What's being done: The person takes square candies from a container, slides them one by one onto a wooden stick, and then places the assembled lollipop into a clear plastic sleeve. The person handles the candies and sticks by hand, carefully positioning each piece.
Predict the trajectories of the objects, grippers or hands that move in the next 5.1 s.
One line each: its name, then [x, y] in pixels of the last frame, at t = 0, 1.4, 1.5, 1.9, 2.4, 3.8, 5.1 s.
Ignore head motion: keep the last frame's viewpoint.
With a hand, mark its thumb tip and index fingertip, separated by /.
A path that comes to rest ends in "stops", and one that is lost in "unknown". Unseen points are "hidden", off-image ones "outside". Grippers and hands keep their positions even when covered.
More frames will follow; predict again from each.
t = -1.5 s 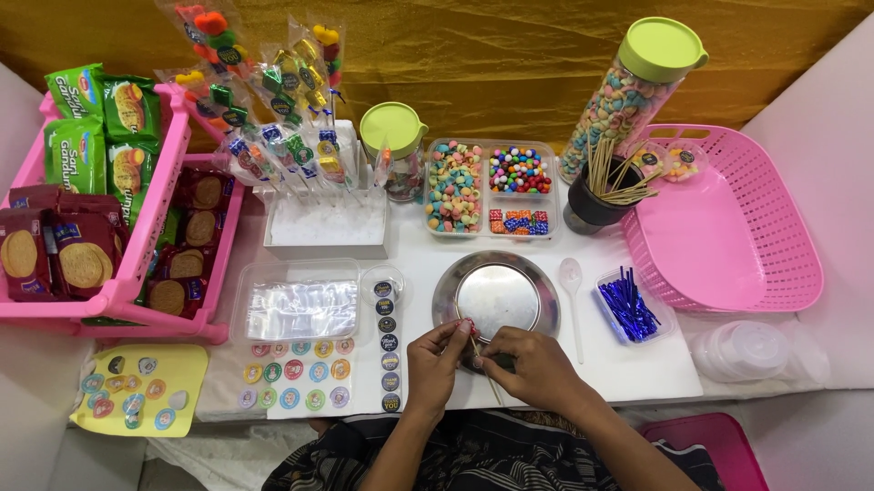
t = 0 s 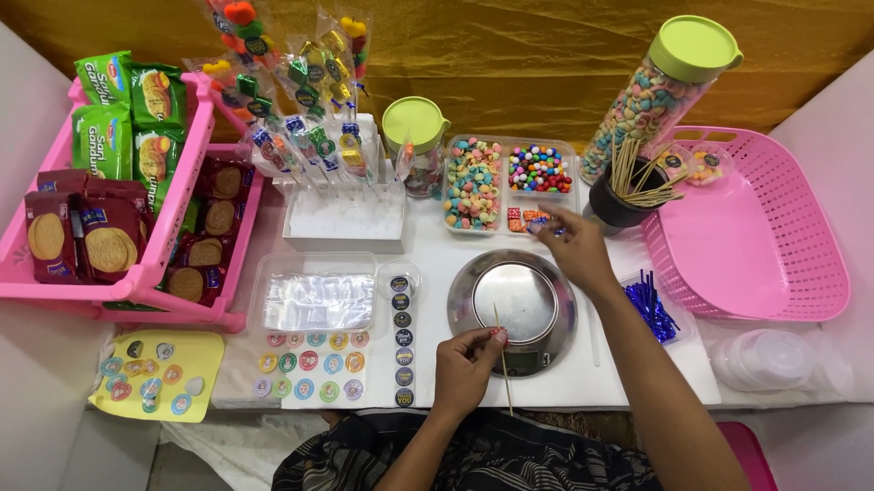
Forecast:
wooden stick: [504, 363] [503, 379] [503, 379] [499, 379] [500, 381] [504, 354] [499, 355]
red square candy: [500, 336] [505, 351] [505, 351] [503, 347] [500, 346] [514, 314] [504, 323]
blue square candy: [538, 226] [506, 312] [505, 313] [501, 316] [500, 317] [517, 298] [507, 308]
left hand: [503, 335]/[503, 332] [512, 351]/[507, 347] [512, 351]/[507, 347] [509, 347]/[505, 344] [508, 346]/[505, 343] [516, 362]/[507, 393] [511, 356]/[516, 355]
right hand: [532, 228]/[538, 203] [509, 316]/[505, 302] [509, 317]/[505, 303] [504, 322]/[500, 307] [504, 323]/[495, 307] [512, 329]/[512, 289] [509, 337]/[507, 300]

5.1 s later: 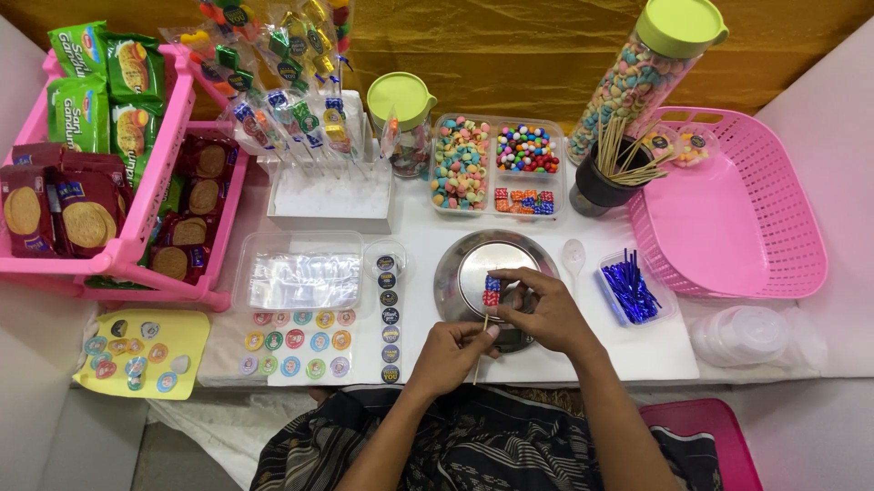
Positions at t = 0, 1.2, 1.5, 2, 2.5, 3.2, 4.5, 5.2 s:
wooden stick: [485, 330] [441, 296] [456, 320] [482, 315] [487, 310] [491, 314] [487, 321] [488, 323]
red square candy: [490, 299] [453, 268] [462, 290] [484, 293] [488, 289] [490, 292] stops
blue square candy: [493, 284] [456, 256] [463, 277] [482, 273] [486, 272] [487, 275] stops
left hand: [497, 331]/[502, 330] [438, 246]/[422, 282] [456, 268]/[448, 292] [484, 280]/[483, 279] [488, 282]/[485, 277] [489, 286]/[487, 282] stops
right hand: [494, 312]/[493, 276] [455, 277]/[454, 250] [459, 299]/[460, 267] [485, 303]/[484, 259] [490, 298]/[487, 258] [492, 300]/[489, 261] [500, 182]/[511, 184] [504, 178]/[515, 178]

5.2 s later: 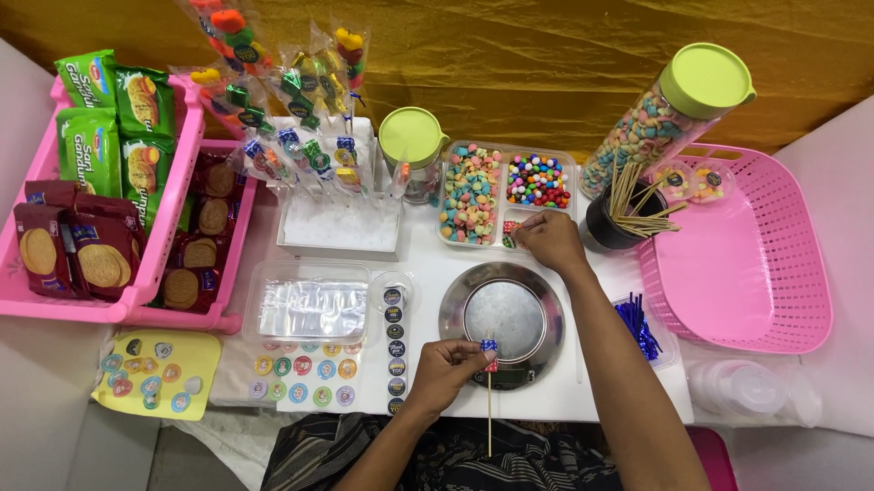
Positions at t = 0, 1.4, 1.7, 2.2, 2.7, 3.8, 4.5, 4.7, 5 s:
wooden stick: [489, 391] [493, 395] [490, 398] [489, 402] [490, 402] [492, 386] [496, 370] stops
red square candy: [490, 366] [496, 376] [496, 379] [495, 382] [495, 382] [499, 360] [505, 346] [504, 344] [497, 344]
blue square candy: [489, 346] [497, 357] [497, 358] [496, 361] [497, 361] [503, 345] [511, 332] [510, 329] [499, 330]
left hand: [492, 355]/[487, 352] [500, 367]/[497, 363] [501, 369]/[497, 365] [499, 373]/[494, 364] [500, 374]/[493, 363] [501, 373]/[508, 362] [505, 385]/[504, 406] stops
right hand: [513, 233]/[524, 232] [501, 330]/[500, 318] [503, 332]/[501, 323] [507, 329]/[497, 320] [505, 331]/[495, 323] [502, 372]/[497, 316] [502, 359]/[508, 305] [500, 357]/[506, 301] [497, 356]/[501, 300]

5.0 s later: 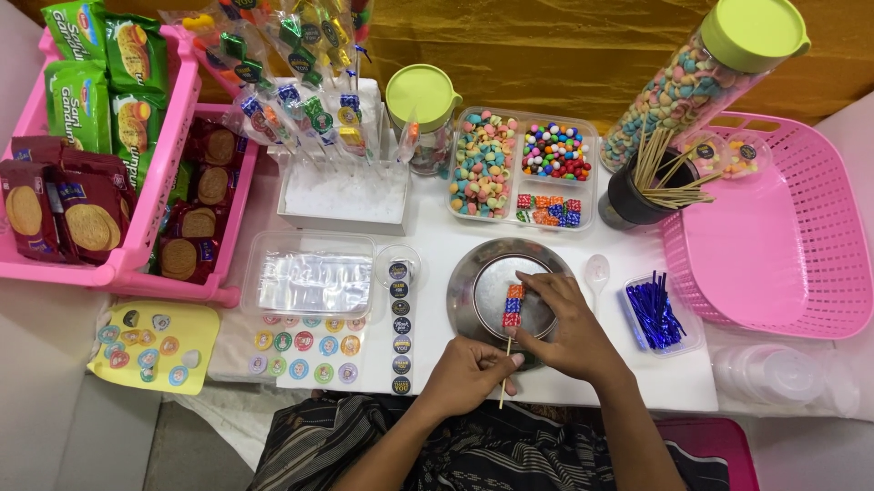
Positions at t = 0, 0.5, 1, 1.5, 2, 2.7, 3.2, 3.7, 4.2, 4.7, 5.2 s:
wooden stick: [508, 346] [532, 331] [554, 304] [547, 309] stops
red square candy: [511, 321] [520, 311] [534, 304] [528, 309] stops
orange square candy: [515, 292] [507, 283] [504, 303] [498, 308] stops
left hand: [522, 359]/[523, 382] [537, 383]/[542, 355] [498, 334]/[493, 304] [491, 325]/[486, 298] [493, 321]/[493, 300] [494, 322]/[495, 301] [493, 320]/[494, 299] [491, 321]/[494, 299] [493, 321]/[493, 298] [350, 273]/[339, 259] [331, 293]/[315, 284]
right hand: [511, 334]/[516, 274] [520, 327]/[516, 278] [526, 319]/[519, 285] [527, 320]/[524, 300] [520, 319]/[516, 303] [512, 319]/[509, 301] [513, 320]/[511, 298] [523, 319]/[518, 299] [519, 321]/[516, 301] [523, 316]/[523, 295] [526, 315]/[526, 297]

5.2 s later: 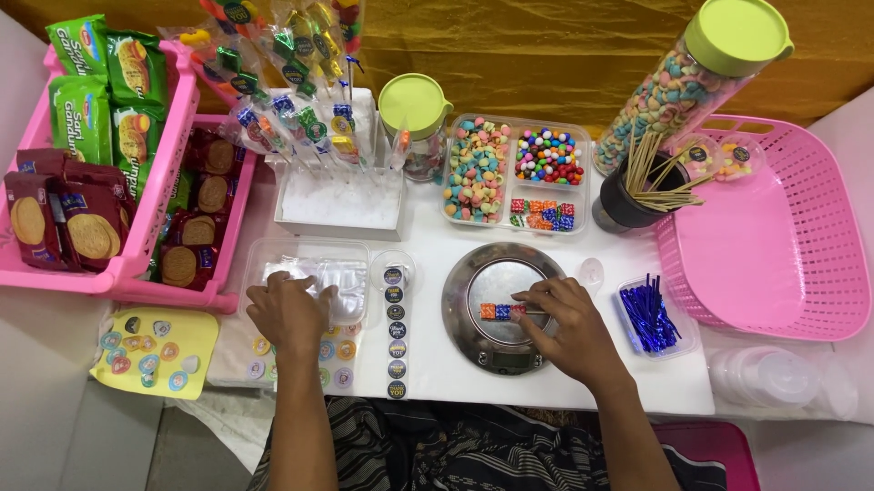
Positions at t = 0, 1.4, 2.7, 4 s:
clear plastic sleeve: [314, 284] [492, 308] [479, 338] [474, 357]
left hand: [326, 295]/[310, 286] [488, 371]/[443, 262] [467, 314]/[462, 332] [490, 362]/[481, 354]
right hand: [516, 315]/[516, 297] [529, 298]/[528, 296] [493, 326]/[499, 344] [488, 361]/[475, 343]

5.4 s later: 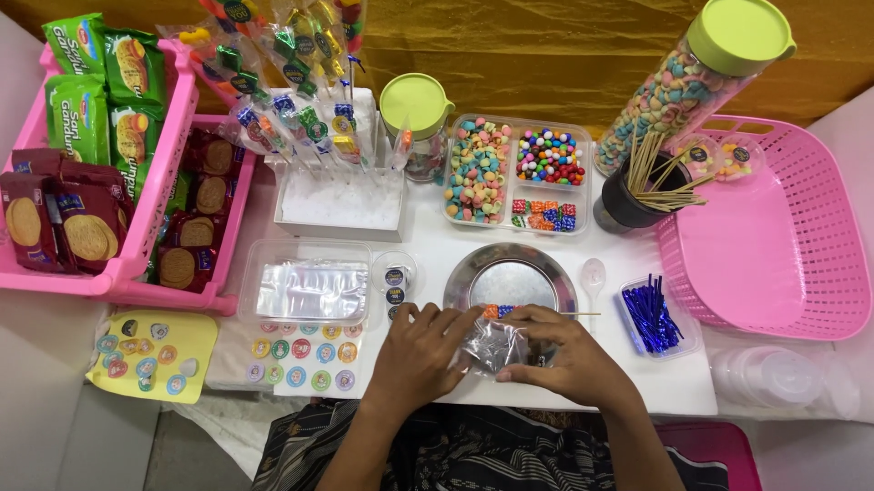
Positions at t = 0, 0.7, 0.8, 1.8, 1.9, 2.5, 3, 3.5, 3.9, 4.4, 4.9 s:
wooden stick: [549, 314] [549, 314] [549, 314] [549, 314] [549, 314] [538, 316] [537, 315] [530, 321] [514, 324] [503, 326] [494, 322]
red square candy: [521, 312] [521, 312] [521, 312] hidden hidden [521, 315] [520, 315] [514, 318] [500, 320] [483, 318] [474, 313]
blue square candy: [505, 311] [505, 311] [505, 311] hidden hidden [506, 314] [506, 314] [499, 317] [485, 317] [468, 311] [461, 308]
orange square candy: [490, 311] [490, 311] [490, 311] hidden hidden [491, 314] [490, 313] [483, 315] [470, 314] [453, 305] [442, 298]
clear plastic sleeve: [489, 345] [493, 297] [490, 296] [457, 332] [442, 323] [430, 314] [429, 311] [429, 310] [435, 305] [436, 301] [437, 296]
left hand: [469, 351]/[479, 305] [440, 335]/[409, 259] [449, 330]/[417, 262] [447, 311]/[458, 302] [440, 305]/[452, 296] [433, 298]/[423, 289] [433, 293]/[419, 284] [438, 295]/[423, 280] [475, 309]/[456, 279] [471, 309]/[459, 276] [450, 294]/[479, 281]
right hand: [497, 380]/[487, 326] [523, 341]/[531, 290] [525, 337]/[535, 287] [477, 361]/[473, 317] [474, 358]/[473, 313] [517, 333]/[516, 306] [511, 326]/[514, 306] [504, 329]/[505, 309] [494, 333]/[501, 314] [500, 326]/[501, 318] [488, 322]/[496, 321]

